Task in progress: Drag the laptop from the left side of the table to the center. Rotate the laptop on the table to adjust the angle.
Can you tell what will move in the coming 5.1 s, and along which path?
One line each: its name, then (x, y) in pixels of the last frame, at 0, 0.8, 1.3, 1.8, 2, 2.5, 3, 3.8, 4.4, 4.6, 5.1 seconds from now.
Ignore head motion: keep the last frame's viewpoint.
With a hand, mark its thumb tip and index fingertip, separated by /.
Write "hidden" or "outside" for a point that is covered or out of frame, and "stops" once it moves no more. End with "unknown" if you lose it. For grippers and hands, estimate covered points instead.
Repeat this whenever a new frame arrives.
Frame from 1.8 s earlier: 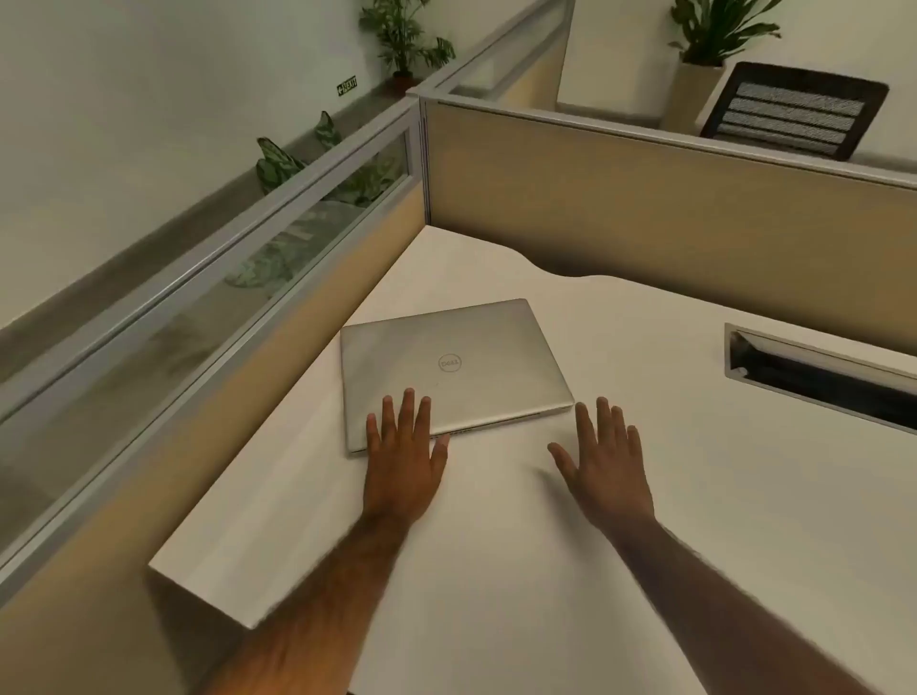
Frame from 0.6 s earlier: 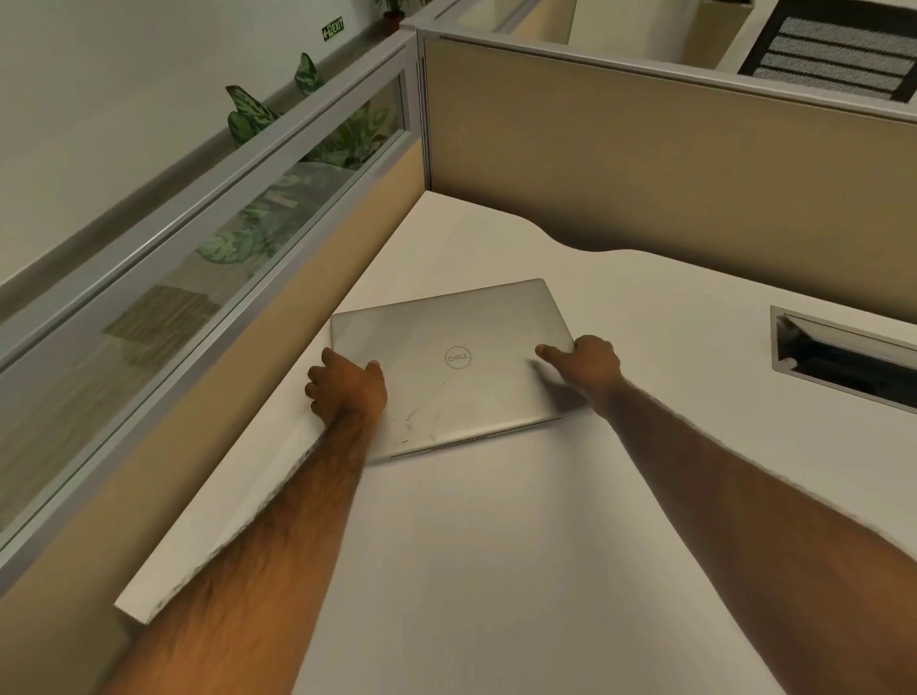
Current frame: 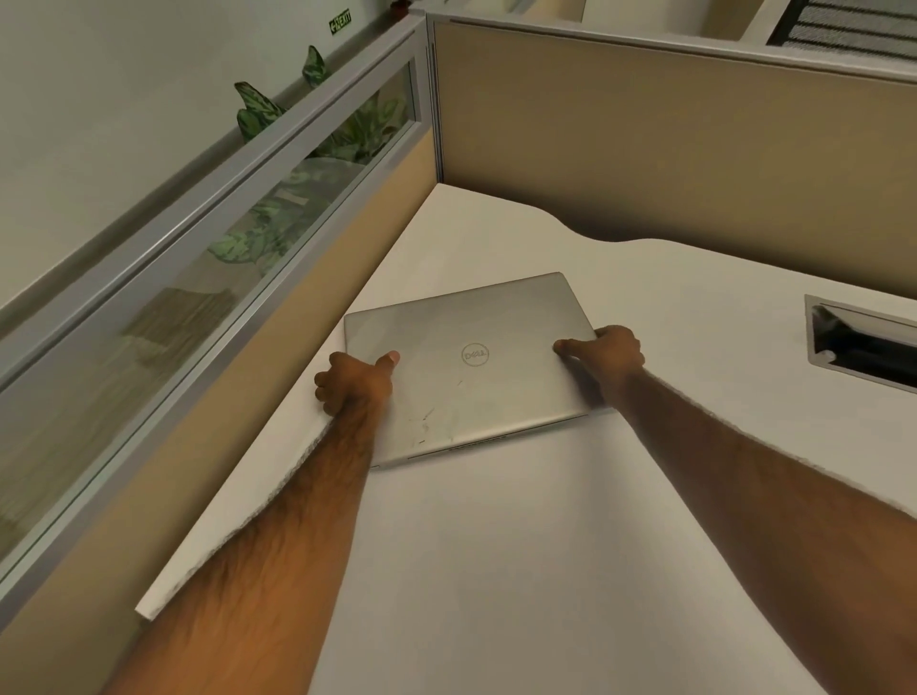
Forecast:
silver Dell laptop: (474, 358) (577, 407) (750, 483) (858, 561) (870, 563) (861, 557) (856, 554) (860, 556) (850, 539) stops
left hand: (397, 354)/(347, 368) (482, 383)/(431, 391) (629, 437)/(562, 432) (715, 500)/(640, 485) (723, 498)/(643, 480) (714, 507)/(639, 487) (712, 516)/(638, 497) (711, 528)/(647, 511) (720, 563)/(645, 554) (724, 578)/(653, 569) (740, 593)/(693, 597)
right hand: (554, 343)/(577, 354) (667, 401)/(696, 406) (857, 489)/(887, 497) outside outside outside outside outside (909, 476)/outside (899, 459)/outside (877, 452)/(905, 442)

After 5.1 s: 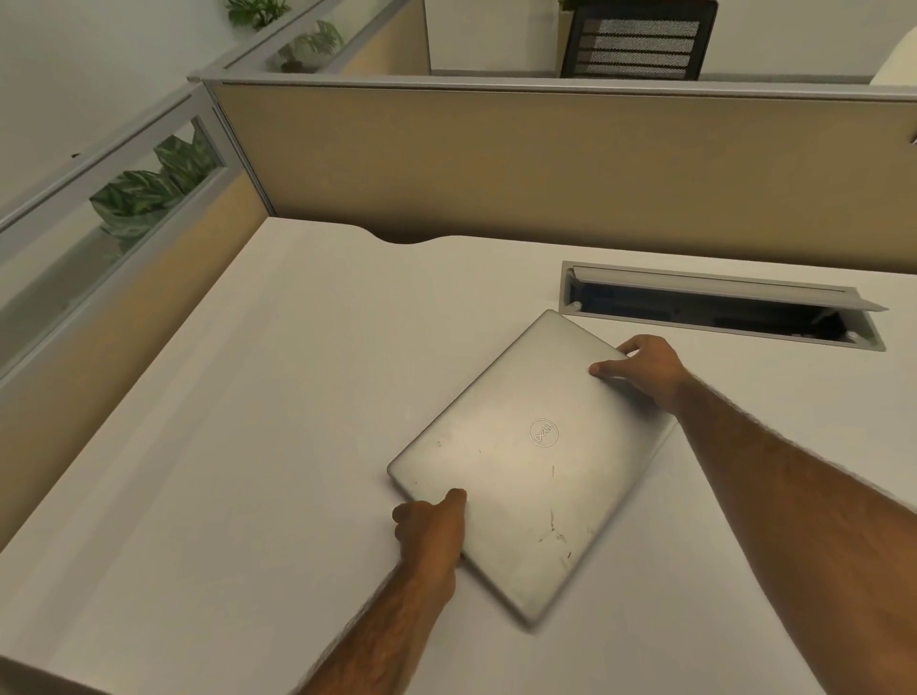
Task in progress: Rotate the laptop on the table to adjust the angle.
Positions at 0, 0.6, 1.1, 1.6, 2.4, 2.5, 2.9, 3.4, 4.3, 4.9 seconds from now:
silver Dell laptop: (543, 436) (545, 444) (546, 444) (546, 443) (546, 446) (547, 445) (552, 434) (561, 439) (558, 437) (553, 437)
left hand: (459, 495)/(431, 509) (474, 513)/(444, 522) (448, 501)/(422, 541) (517, 389)/(478, 394) (502, 401)/(479, 391) (501, 401)/(476, 390) (493, 403)/(464, 391) (501, 437)/(468, 429) (503, 472)/(476, 472) (512, 502)/(484, 494)
right hand: (586, 370)/(617, 359) (585, 368)/(612, 363) (619, 371)/(629, 367) (626, 464)/(639, 491) (601, 471)/(638, 474) (597, 463)/(637, 469) (600, 427)/(645, 432) (607, 408)/(636, 406) (580, 387)/(603, 382) (552, 383)/(578, 370)

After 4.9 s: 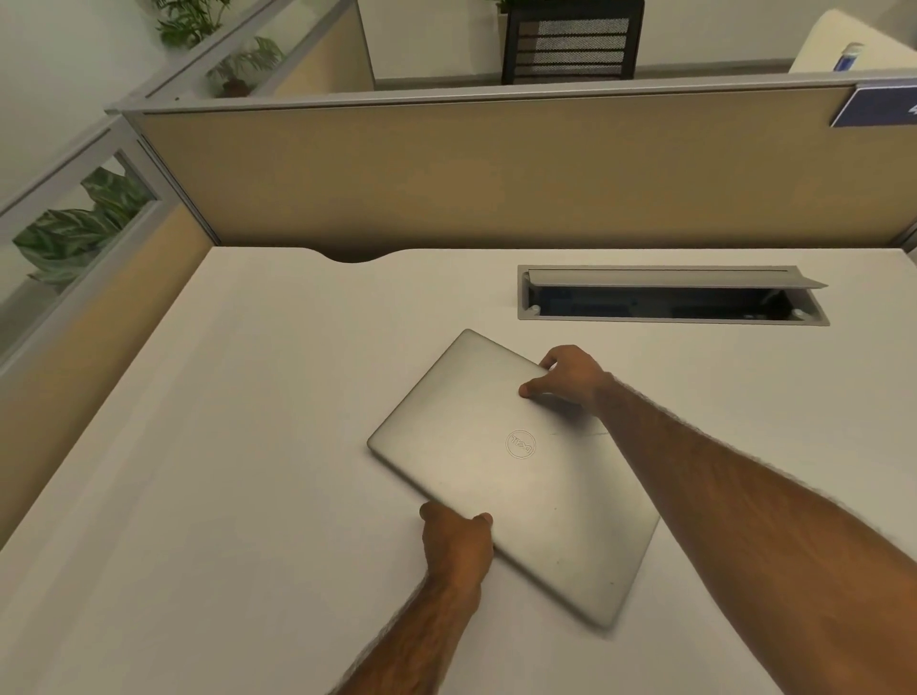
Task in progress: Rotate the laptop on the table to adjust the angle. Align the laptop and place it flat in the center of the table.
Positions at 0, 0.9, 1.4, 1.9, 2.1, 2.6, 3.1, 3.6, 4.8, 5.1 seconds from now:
silver Dell laptop: (521, 447) (519, 447) (520, 447) (520, 447) (516, 449) (497, 438) stops
left hand: (485, 520)/(457, 515) (420, 419)/(407, 414) (447, 399)/(418, 382) (458, 391)/(427, 379) (447, 400)/(418, 388) (410, 414)/(374, 409) (404, 423)/(370, 417) (403, 424)/(371, 419) (400, 429)/(369, 418) (400, 433)/(371, 421)
right hand: (515, 392)/(541, 375) (642, 471)/(682, 473) (608, 484)/(638, 508) (607, 484)/(630, 491) (606, 477)/(636, 478) (582, 434)/(624, 421) (573, 434)/(612, 415) stops

